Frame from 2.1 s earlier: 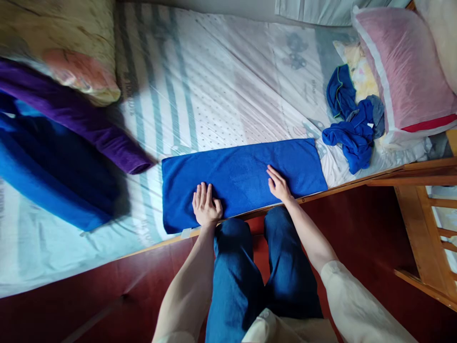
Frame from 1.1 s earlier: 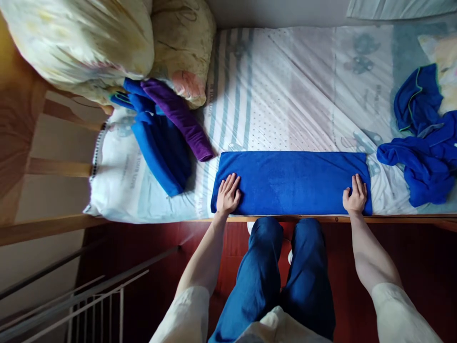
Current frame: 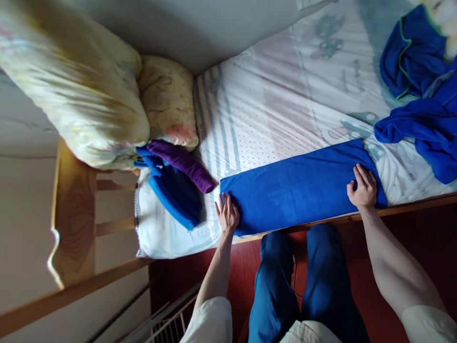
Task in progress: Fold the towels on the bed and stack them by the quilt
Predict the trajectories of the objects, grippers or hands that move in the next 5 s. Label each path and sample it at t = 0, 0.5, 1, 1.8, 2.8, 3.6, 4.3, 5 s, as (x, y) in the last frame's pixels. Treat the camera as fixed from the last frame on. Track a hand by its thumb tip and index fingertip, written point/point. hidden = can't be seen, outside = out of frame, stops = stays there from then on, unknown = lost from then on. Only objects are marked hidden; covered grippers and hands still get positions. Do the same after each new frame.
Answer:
left hand: (234, 203)/(228, 190) (228, 183)/(221, 175) (266, 201)/(266, 186) (270, 201)/(269, 187) (270, 201)/(269, 187) (271, 200)/(270, 186) (261, 271)/(262, 257) (270, 309)/(270, 285)
right hand: (350, 182)/(351, 166) (350, 182)/(351, 165) (351, 182)/(351, 165) (356, 180)/(354, 165) (344, 149)/(352, 134) (381, 192)/(381, 177) (319, 310)/(314, 289) (306, 275)/(307, 262)

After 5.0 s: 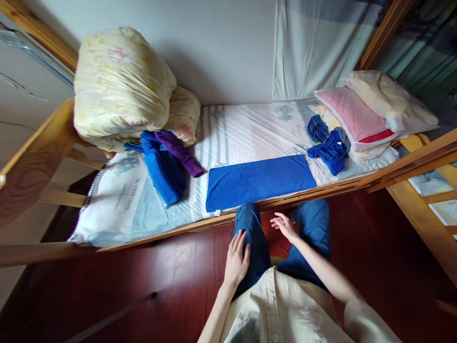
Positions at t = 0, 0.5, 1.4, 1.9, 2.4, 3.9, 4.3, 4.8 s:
blue towel with white tag: (260, 182) (260, 182) (260, 182) (259, 181) (259, 179) (275, 168) (259, 191) (251, 164)
left hand: (246, 244)/(247, 232) (272, 221)/(277, 219) (259, 198)/(264, 190) (260, 164)/(262, 164) (261, 161)/(259, 161) (223, 133)/(213, 126) (199, 170)/(194, 164) (213, 139)/(208, 139)
right hand: (273, 217)/(273, 214) (265, 196)/(268, 196) (266, 196)/(268, 196) (266, 196)/(267, 195) (267, 197)/(266, 195) (335, 149)/(338, 143) (321, 168)/(327, 161) (282, 140)/(283, 134)

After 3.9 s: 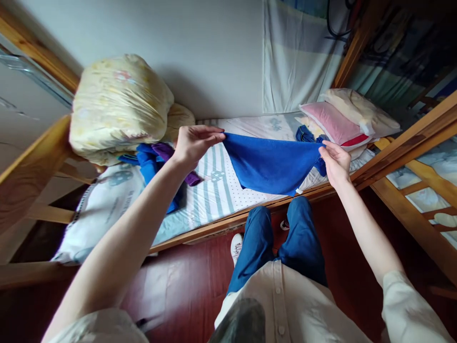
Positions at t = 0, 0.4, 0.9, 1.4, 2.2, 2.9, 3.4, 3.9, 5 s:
blue towel with white tag: (273, 164) (261, 183) (249, 166) (243, 156) (250, 179) (249, 180) (250, 183) (249, 184) (249, 179)
left hand: (230, 136)/(221, 131) (211, 165)/(206, 161) (216, 146)/(210, 146) (215, 161)/(214, 163) (231, 204)/(228, 204) (232, 184)/(227, 188) (228, 171)/(225, 170) (228, 172)/(224, 167) (238, 214)/(234, 205)
right hand: (319, 145)/(321, 142) (309, 161)/(314, 157) (275, 144)/(276, 140) (269, 156)/(269, 154) (270, 194)/(272, 191) (267, 177)/(267, 177) (261, 165)/(258, 162) unknown

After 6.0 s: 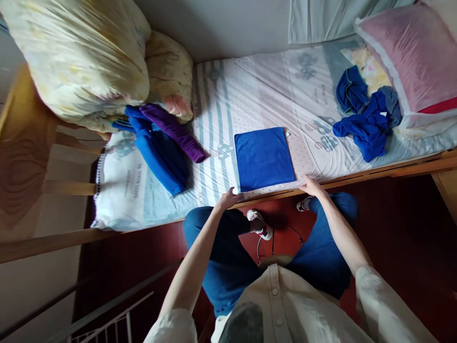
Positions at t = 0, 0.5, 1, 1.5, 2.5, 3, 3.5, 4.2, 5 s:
left hand: (239, 194)/(234, 187) (246, 190)/(243, 184) (245, 193)/(244, 187) (243, 192)/(244, 188) (243, 183)/(244, 184) (243, 184)/(242, 183) (241, 187)/(241, 187) (241, 187)/(241, 188) (250, 195)/(249, 185)
right hand: (299, 187)/(298, 176) (289, 182)/(292, 174) (293, 181)/(289, 177) (292, 188)/(289, 179) (291, 177)/(297, 180) (290, 176)/(295, 180) (292, 176)/(295, 181) (292, 177)/(293, 179) (290, 186)/(284, 180)

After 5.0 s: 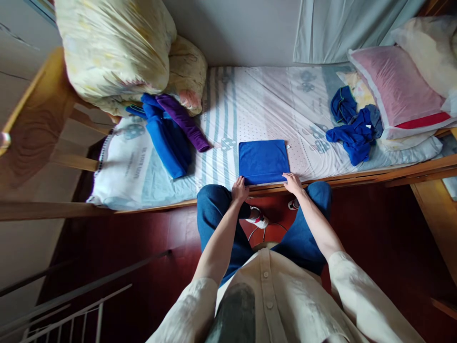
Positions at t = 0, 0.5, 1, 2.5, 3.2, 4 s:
left hand: (246, 187)/(247, 177) (241, 186)/(245, 177) (238, 175)/(238, 173) (235, 178)/(238, 180) (249, 182)/(250, 176) (241, 183)/(246, 174)
right hand: (284, 182)/(279, 175) (289, 178)/(281, 172) (286, 169)/(286, 166) (288, 172)/(288, 173) (283, 173)/(279, 170) (286, 176)/(279, 170)

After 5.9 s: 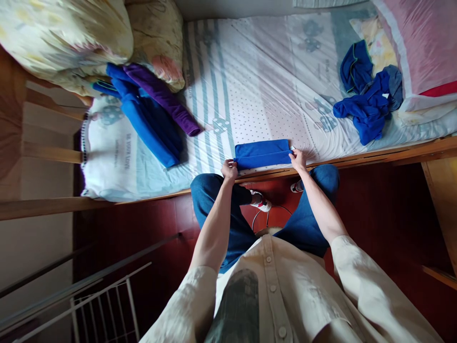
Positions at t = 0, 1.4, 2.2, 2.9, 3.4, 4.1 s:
blue towel with white tag: (263, 154) (263, 156) (263, 154) (264, 158) (264, 156) (254, 147)
left hand: (233, 162)/(233, 159) (240, 168)/(244, 161) (238, 158)/(236, 157) (234, 159)/(234, 160) (255, 159)/(255, 163) (241, 142)/(237, 140)
right hand: (290, 154)/(289, 151) (289, 160)/(282, 153) (287, 152)/(288, 153) (290, 151)/(291, 153) (275, 160)/(273, 150) (247, 153)/(242, 140)

